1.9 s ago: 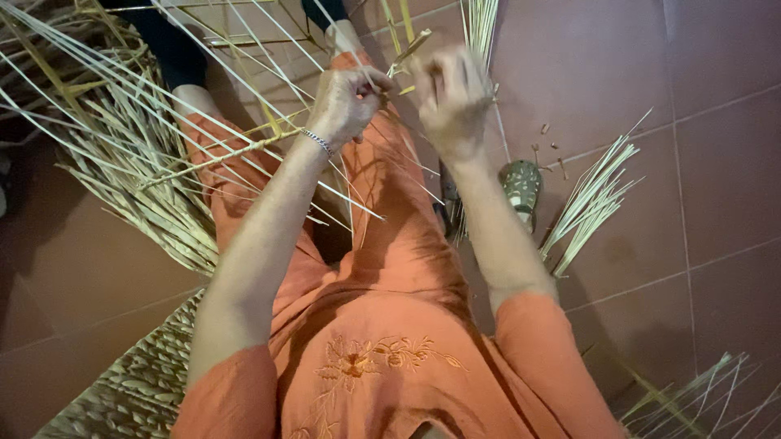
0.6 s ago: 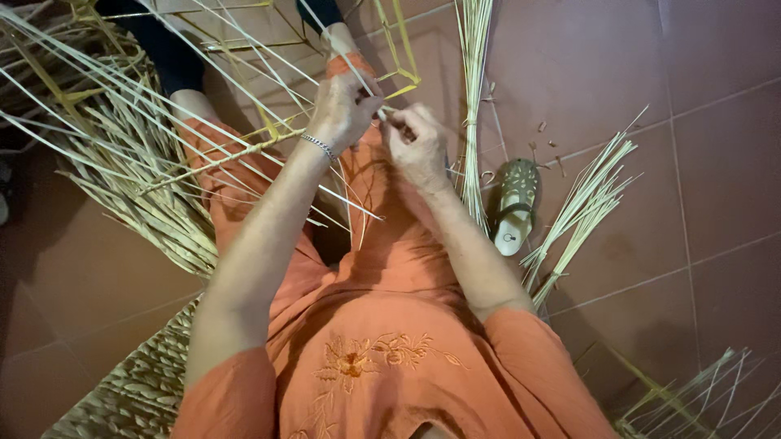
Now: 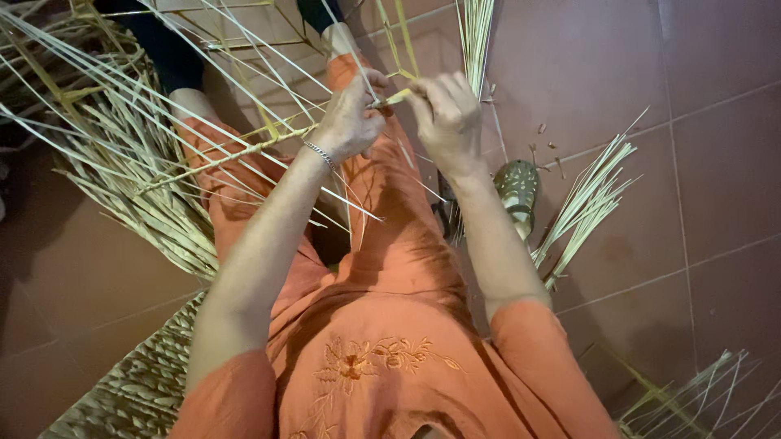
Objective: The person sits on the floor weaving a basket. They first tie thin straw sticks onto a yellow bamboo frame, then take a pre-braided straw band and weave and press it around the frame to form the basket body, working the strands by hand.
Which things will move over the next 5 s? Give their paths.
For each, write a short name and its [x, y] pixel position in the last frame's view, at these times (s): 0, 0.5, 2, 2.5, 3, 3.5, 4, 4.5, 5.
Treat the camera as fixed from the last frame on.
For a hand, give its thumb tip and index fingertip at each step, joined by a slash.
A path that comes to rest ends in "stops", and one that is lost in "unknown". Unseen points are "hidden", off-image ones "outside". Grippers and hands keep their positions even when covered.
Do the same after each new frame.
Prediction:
yellow basket frame with tied straw sticks: [238, 79] [240, 77] [242, 72] [235, 72] [237, 76] [243, 94] [240, 99] [244, 98] [232, 89]
left hand: [377, 116]/[381, 84] [382, 105]/[390, 102] [386, 98]/[391, 99] [323, 93]/[303, 74] [367, 107]/[378, 100] [362, 100]/[369, 96] [363, 98]/[366, 95] [364, 94]/[370, 90] [347, 94]/[350, 93]
right hand: [410, 94]/[416, 87] [413, 86]/[423, 86] [401, 118]/[410, 97] [397, 107]/[401, 110] [413, 117]/[411, 117] [467, 178]/[480, 161] [472, 184]/[471, 183] [486, 194]/[480, 189] [485, 211]/[485, 208]

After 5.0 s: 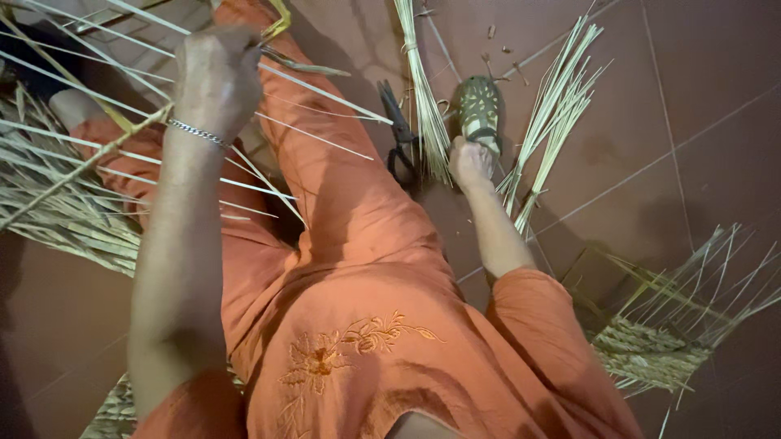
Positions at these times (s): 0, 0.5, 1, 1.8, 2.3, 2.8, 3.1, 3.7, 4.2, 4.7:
yellow basket frame with tied straw sticks: [116, 79] [115, 81] [107, 72] [82, 56] [49, 52] [49, 52] [64, 39] [61, 44] stops
thin pale straw stick: hidden hidden [443, 143] [663, 76] [85, 69] outside outside outside outside outside
left hand: [252, 50]/[255, 48] [249, 46]/[256, 37] [236, 34]/[241, 29] [237, 31]/outside [195, 87]/[206, 81] outside [261, 1]/outside outside outside/[264, 9] [264, 14]/[269, 10]
right hand: [452, 142]/[452, 139] [446, 144]/[445, 136] [465, 195]/[464, 182] [529, 146]/[540, 135] [310, 116]/[302, 110] [297, 50]/[289, 25] [298, 53]/[296, 42] [288, 40]/[287, 29] [286, 23]/[288, 17] [285, 12]/[286, 7]

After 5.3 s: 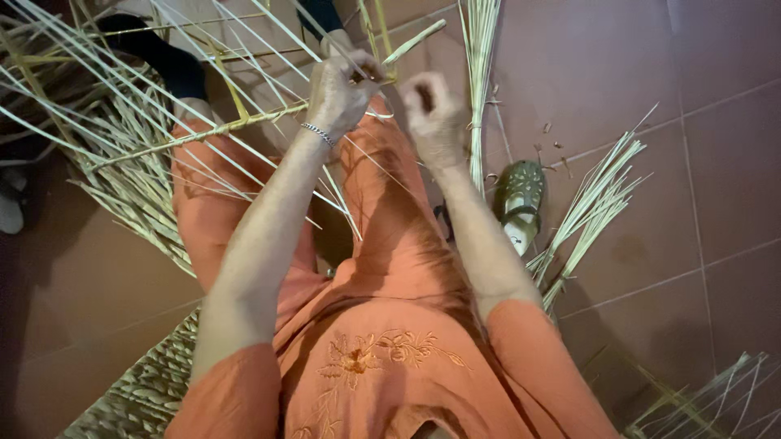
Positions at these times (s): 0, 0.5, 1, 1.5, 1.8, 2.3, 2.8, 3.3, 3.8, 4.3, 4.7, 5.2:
thin pale straw stick: [351, 61] [362, 56] [352, 57] [345, 55] [346, 60] [349, 59] [350, 55] [356, 46] [375, 50] [376, 49] [374, 47] [373, 39]
left hand: [377, 75]/[382, 67] [379, 85]/[383, 77] [376, 81]/[367, 85] [378, 87]/[364, 96] [378, 88]/[368, 90] [371, 88]/[362, 100] [376, 90]/[378, 85] [388, 97]/[378, 67] [387, 91]/[396, 81] [395, 102]/[399, 100] [392, 96]/[391, 86] [394, 86]/[389, 63]
right hand: [408, 91]/[410, 85] [396, 104]/[398, 100] [378, 114]/[387, 95] [359, 105]/[364, 65] [350, 101]/[354, 103] [371, 121]/[388, 118] [386, 115]/[378, 106] [392, 66]/[403, 63] [405, 47]/[404, 44] [392, 118]/[400, 97] [410, 106]/[409, 100] [394, 57]/[398, 54]

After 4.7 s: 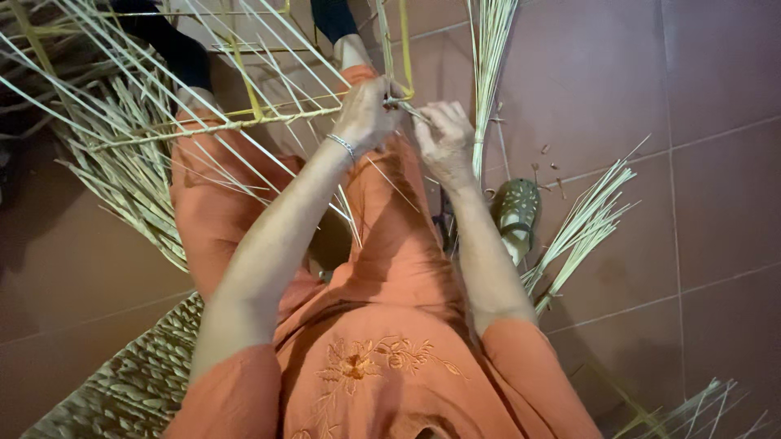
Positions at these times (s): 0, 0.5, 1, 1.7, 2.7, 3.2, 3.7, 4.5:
yellow basket frame with tied straw sticks: [238, 67] [242, 59] [241, 62] [244, 61] [240, 63] [242, 70] [265, 66] [254, 69]
left hand: [400, 104]/[399, 94] [403, 95]/[401, 72] [401, 98]/[404, 104] [398, 91]/[394, 90] [408, 84]/[397, 81] [417, 84]/[412, 65] [435, 77]/[427, 79] [423, 96]/[415, 90]
right hand: [417, 116]/[417, 110] [406, 67]/[411, 65] [416, 104]/[410, 95] [418, 75]/[428, 43] [403, 66]/[406, 32] [413, 63]/[407, 39] [418, 61]/[409, 32] [428, 54]/[426, 52]

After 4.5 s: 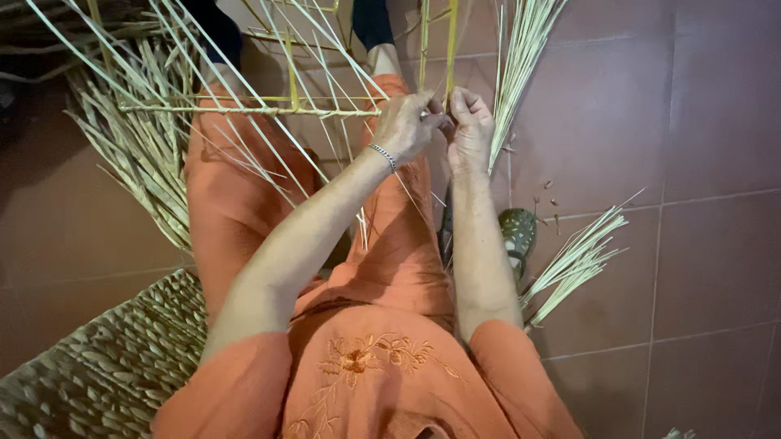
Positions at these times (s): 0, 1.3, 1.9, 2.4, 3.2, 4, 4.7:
yellow basket frame with tied straw sticks: [287, 59] [332, 9] [329, 1] outside outside outside [302, 59]
left hand: [444, 114]/[438, 107] [198, 64]/[151, 47] [252, 5]/outside outside outside unknown
right hand: [458, 76]/[455, 74] [447, 73]/[481, 28] [415, 53]/[429, 20] [381, 60]/[374, 50] [456, 61]/[460, 32] [341, 115]/[357, 100] [361, 258]/[363, 256]

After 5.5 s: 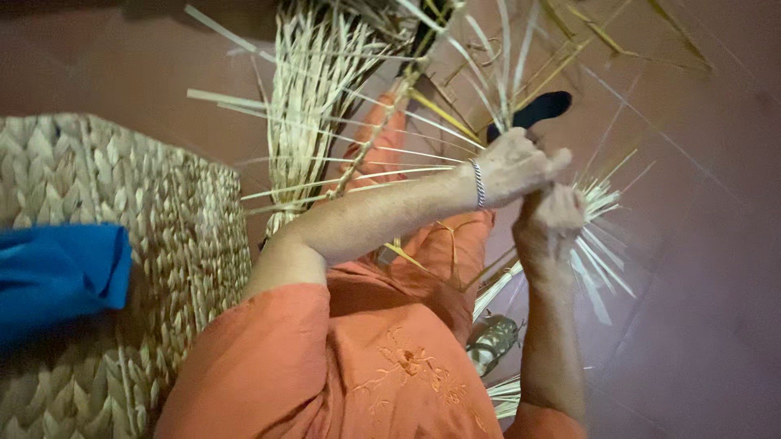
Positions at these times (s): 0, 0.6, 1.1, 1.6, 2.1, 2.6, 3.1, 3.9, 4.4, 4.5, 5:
yellow basket frame with tied straw sticks: [488, 122] [524, 149] [529, 156] [530, 164] [537, 163] [535, 166] [536, 165] [478, 126] [462, 114] stops
flat dried straw strip: hidden hidden hidden hidden hidden hidden [306, 140] [335, 123] [391, 109] [404, 116] [399, 111]
left hand: [543, 174]/[548, 167] [260, 98]/[258, 90] [282, 175]/[277, 175] [304, 176]/[304, 166] [319, 177]/[313, 165] [315, 175]/[316, 169] [311, 130]/[305, 130] [344, 123]/[347, 116] [462, 130]/[464, 133] [472, 131]/[474, 134] [498, 145]/[497, 141]
right hand: [533, 187]/[535, 189] [587, 193]/[583, 194] [609, 198]/[599, 215] [621, 202]/[605, 206] [628, 207]/[610, 208] [631, 208]/[617, 227] [624, 198]/[605, 197] [504, 150]/[497, 151] [485, 155]/[477, 157] [484, 158]/[481, 157] [496, 157]/[491, 167]

